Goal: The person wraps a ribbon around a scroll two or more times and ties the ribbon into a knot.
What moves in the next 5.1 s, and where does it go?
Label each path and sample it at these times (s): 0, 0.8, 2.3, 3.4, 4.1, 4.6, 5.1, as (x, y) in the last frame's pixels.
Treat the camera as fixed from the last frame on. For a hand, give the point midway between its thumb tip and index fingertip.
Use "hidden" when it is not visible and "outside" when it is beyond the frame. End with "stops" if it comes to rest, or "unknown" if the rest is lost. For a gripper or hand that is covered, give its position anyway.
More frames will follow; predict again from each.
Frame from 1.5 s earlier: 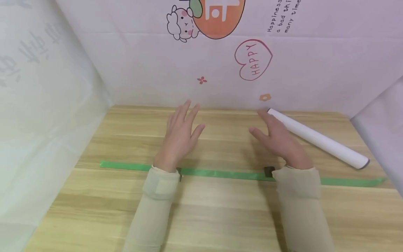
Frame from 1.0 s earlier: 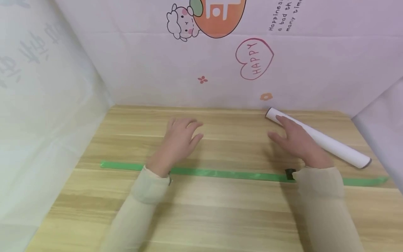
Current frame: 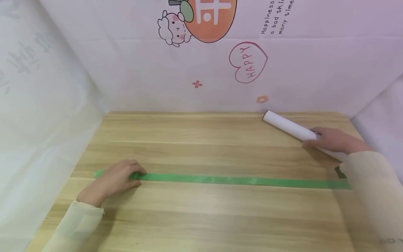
white rolled paper scroll: (310, 137) (311, 139) (294, 130) (250, 162) (227, 176) stops
green satin ribbon: (234, 181) (232, 183) (234, 182) (233, 181) (214, 181) stops
right hand: (311, 137) (321, 141) (301, 136) (253, 170) (233, 186) (231, 185) (237, 184)

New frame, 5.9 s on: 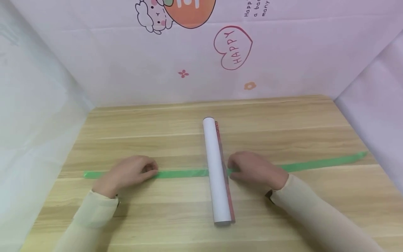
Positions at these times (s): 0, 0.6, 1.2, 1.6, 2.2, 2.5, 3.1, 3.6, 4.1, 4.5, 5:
left hand: (161, 173) (188, 175) (195, 175) (193, 173) (186, 170) (185, 173) (179, 169) (178, 167) (175, 166) (173, 165) (173, 163)
right hand: (235, 173) (233, 172) (237, 173) (240, 173) (242, 169) (246, 166) (251, 162) (257, 160) (257, 159) (257, 157) (253, 154)

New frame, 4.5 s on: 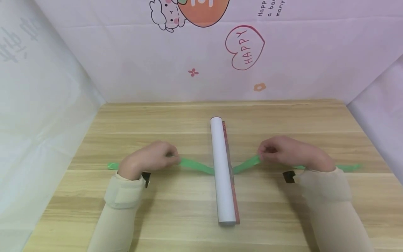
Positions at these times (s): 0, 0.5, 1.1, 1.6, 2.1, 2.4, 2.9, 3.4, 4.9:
green satin ribbon: (212, 171) (212, 170) (212, 169) (213, 170) (214, 168) (212, 167) (212, 165) (210, 167) (235, 160)
left hand: (180, 163) (181, 161) (182, 158) (187, 146) (185, 129) (182, 126) (200, 115) (196, 111) (250, 139)
right hand: (265, 159) (261, 156) (266, 153) (262, 149) (268, 136) (274, 123) (275, 114) (269, 113) (257, 116)

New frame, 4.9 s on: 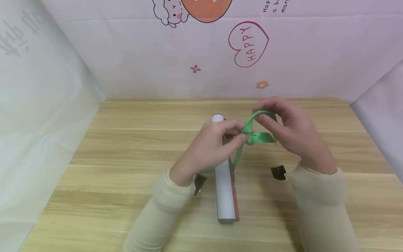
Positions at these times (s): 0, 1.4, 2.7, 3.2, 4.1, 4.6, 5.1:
left hand: (253, 138) (239, 119) (218, 111) (223, 112) (243, 148) (239, 141) (214, 110)
right hand: (260, 114) (235, 137) (255, 132) (259, 127) (259, 122) (257, 122) (256, 120)

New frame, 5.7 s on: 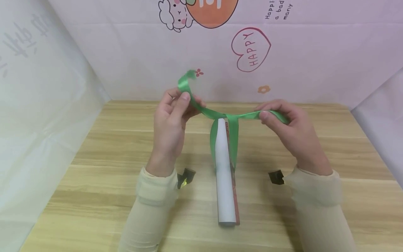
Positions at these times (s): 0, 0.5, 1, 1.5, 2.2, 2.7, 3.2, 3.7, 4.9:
green satin ribbon: (234, 154) (232, 152) (231, 153) (224, 145) (224, 160) (225, 161) (225, 162) stops
left hand: (194, 95) (178, 98) (162, 104) (142, 117) (130, 136) (126, 141) (112, 143) (107, 149) (105, 157)
right hand: (264, 117) (269, 123) (277, 130) (291, 137) (310, 143) (317, 144) (320, 144) (328, 148) (344, 163)

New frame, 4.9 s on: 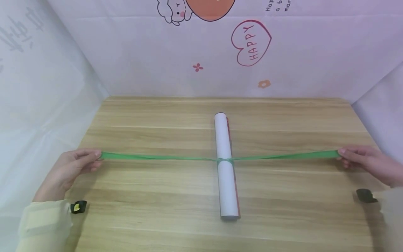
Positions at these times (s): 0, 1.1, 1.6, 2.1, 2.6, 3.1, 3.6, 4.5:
left hand: (105, 154) (132, 141) (215, 158) (215, 171) (212, 169) (200, 165) (205, 157) (228, 134)
right hand: (345, 158) (323, 139) (256, 144) (243, 158) (249, 156) (257, 157) (255, 150) (247, 133)

